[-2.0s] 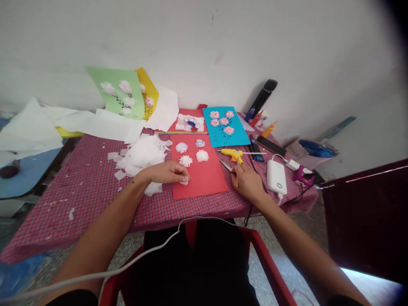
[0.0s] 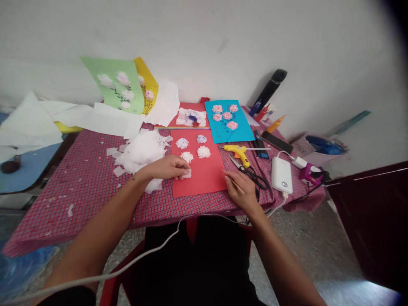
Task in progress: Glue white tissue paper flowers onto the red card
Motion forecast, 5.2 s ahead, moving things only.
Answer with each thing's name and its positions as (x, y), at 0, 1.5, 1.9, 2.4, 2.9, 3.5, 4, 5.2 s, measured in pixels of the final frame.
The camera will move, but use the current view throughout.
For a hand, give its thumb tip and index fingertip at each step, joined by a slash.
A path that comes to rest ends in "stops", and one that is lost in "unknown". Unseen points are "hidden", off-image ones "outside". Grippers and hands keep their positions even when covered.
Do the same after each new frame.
yellow hot glue gun: (238, 152) (238, 152) (238, 152) (238, 152) (239, 150) (242, 144) (257, 149) (230, 166)
thin wooden stick: (235, 184) (241, 180) (258, 164) (264, 176) (258, 175) (256, 172) hidden hidden
right hand: (228, 179)/(223, 174) (234, 176)/(230, 170) (258, 164)/(255, 162) (259, 169)/(250, 165) (238, 154)/(244, 160) (243, 149)/(245, 156) (250, 160)/(251, 159) (225, 174)/(223, 172)

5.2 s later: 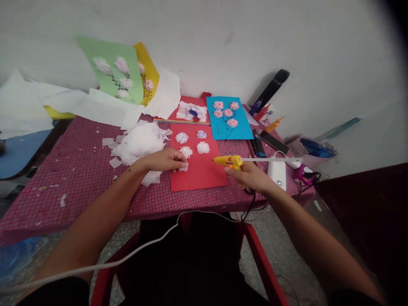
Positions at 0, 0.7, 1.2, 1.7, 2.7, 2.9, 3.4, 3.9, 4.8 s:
right hand: (225, 170)/(222, 168) (224, 170)/(223, 169) (224, 168)/(229, 175) (224, 169)/(230, 176) (225, 171)/(227, 174) (226, 172)/(227, 173) (224, 174)/(227, 178) (222, 170)/(225, 174) (226, 172)/(232, 178)

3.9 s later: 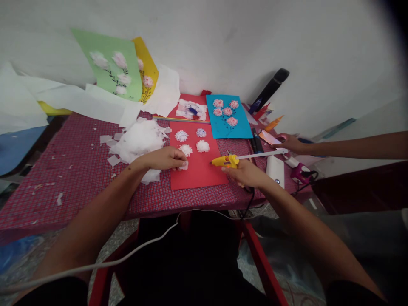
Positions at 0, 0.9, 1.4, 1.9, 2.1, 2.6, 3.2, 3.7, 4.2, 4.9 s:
yellow hot glue gun: (228, 162) (232, 163) (237, 161) (244, 153) (243, 150) (239, 149) stops
thin wooden stick: hidden hidden hidden hidden hidden hidden (256, 156) (257, 154) (216, 169) (210, 170)
small white tissue paper piece: (184, 165) (184, 164) (185, 164) (187, 164) (187, 164) (186, 164) (187, 163) (188, 161) (190, 159) (191, 162)
left hand: (187, 166)/(184, 170) (187, 166)/(183, 170) (188, 165)/(184, 169) (190, 164)/(188, 166) (190, 164)/(188, 167) (191, 164)/(188, 167) (191, 164)/(188, 167) (191, 160)/(189, 163) (194, 159)/(193, 161) (194, 162)/(195, 164)
right hand: (221, 169)/(225, 173) (226, 170)/(232, 176) (227, 168)/(236, 177) (240, 155)/(241, 158) (241, 155)/(243, 155) (241, 150)/(238, 155) (253, 162)/(257, 166) (257, 160)/(259, 156) (213, 171)/(207, 165) (203, 168)/(196, 164)

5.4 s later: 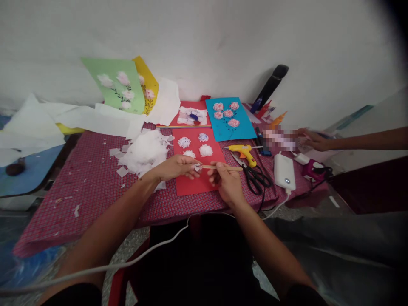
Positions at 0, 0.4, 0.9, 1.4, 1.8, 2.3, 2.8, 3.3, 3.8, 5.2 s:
thin wooden stick: (222, 167) (220, 171) (220, 176) (219, 176) (231, 180) (227, 147) (227, 149) (226, 152) (228, 150) (180, 171)
small white tissue paper piece: (198, 168) (196, 170) (198, 171) hidden hidden hidden hidden hidden hidden (217, 165)
left hand: (199, 169)/(201, 169) (199, 170)/(201, 168) (199, 173)/(205, 173) (202, 179)/(212, 173) (207, 178)/(212, 175) (216, 163)/(216, 167) (215, 163)/(213, 168) (216, 163)/(215, 168) (216, 163)/(214, 168) (153, 168)/(160, 163)
right hand: (218, 163)/(211, 165) (216, 167)/(208, 167) (211, 174)/(206, 172) (213, 175)/(210, 174) (221, 177)/(219, 182) (222, 151)/(223, 157) (219, 153)/(222, 159) (219, 155)/(222, 160) (222, 154)/(223, 160) (174, 173)/(168, 172)

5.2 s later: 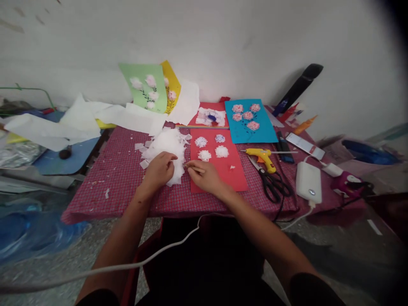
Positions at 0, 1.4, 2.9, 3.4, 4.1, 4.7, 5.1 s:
thin wooden stick: (196, 168) (215, 175) (243, 196) (251, 170) (236, 153) stops
small white tissue paper piece: hidden (192, 162) (223, 196) (232, 176) hidden hidden (230, 166)
left hand: (171, 163)/(177, 159) (191, 167)/(194, 166) (222, 196)/(223, 199) (230, 177)/(232, 180) (227, 166)/(230, 168) (227, 167)/(229, 168) (223, 166)/(231, 166)
right hand: (190, 169)/(185, 168) (208, 174)/(203, 170) (239, 193)/(236, 196) (244, 170)/(243, 178) (233, 157)/(236, 165) (232, 158)/(234, 165) (236, 158)/(238, 165)

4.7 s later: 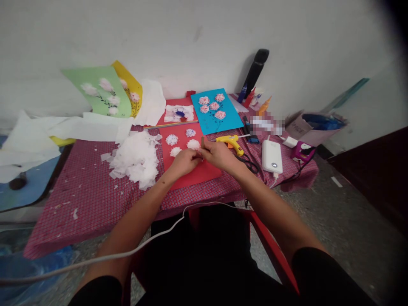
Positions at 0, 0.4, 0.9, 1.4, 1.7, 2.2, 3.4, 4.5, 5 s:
thin wooden stick: (203, 145) (204, 145) (204, 145) (204, 145) (204, 146) (205, 145) (162, 161) (166, 162) (180, 170)
small white tissue paper piece: hidden hidden hidden hidden hidden hidden hidden (149, 163) (159, 169)
left hand: (199, 159)/(202, 160) (195, 160)/(203, 158) (194, 158)/(201, 156) (200, 159)/(201, 159) (201, 158)/(200, 160) (199, 160)/(202, 159) (150, 165)/(152, 158) (147, 167)/(154, 159) (158, 170)/(162, 165)
right hand: (200, 150)/(203, 156) (202, 149)/(205, 156) (200, 150)/(204, 156) (202, 150)/(208, 156) (200, 150)/(207, 157) (202, 148)/(207, 155) (161, 164)/(157, 163) (164, 164)/(161, 164) (179, 172)/(175, 170)

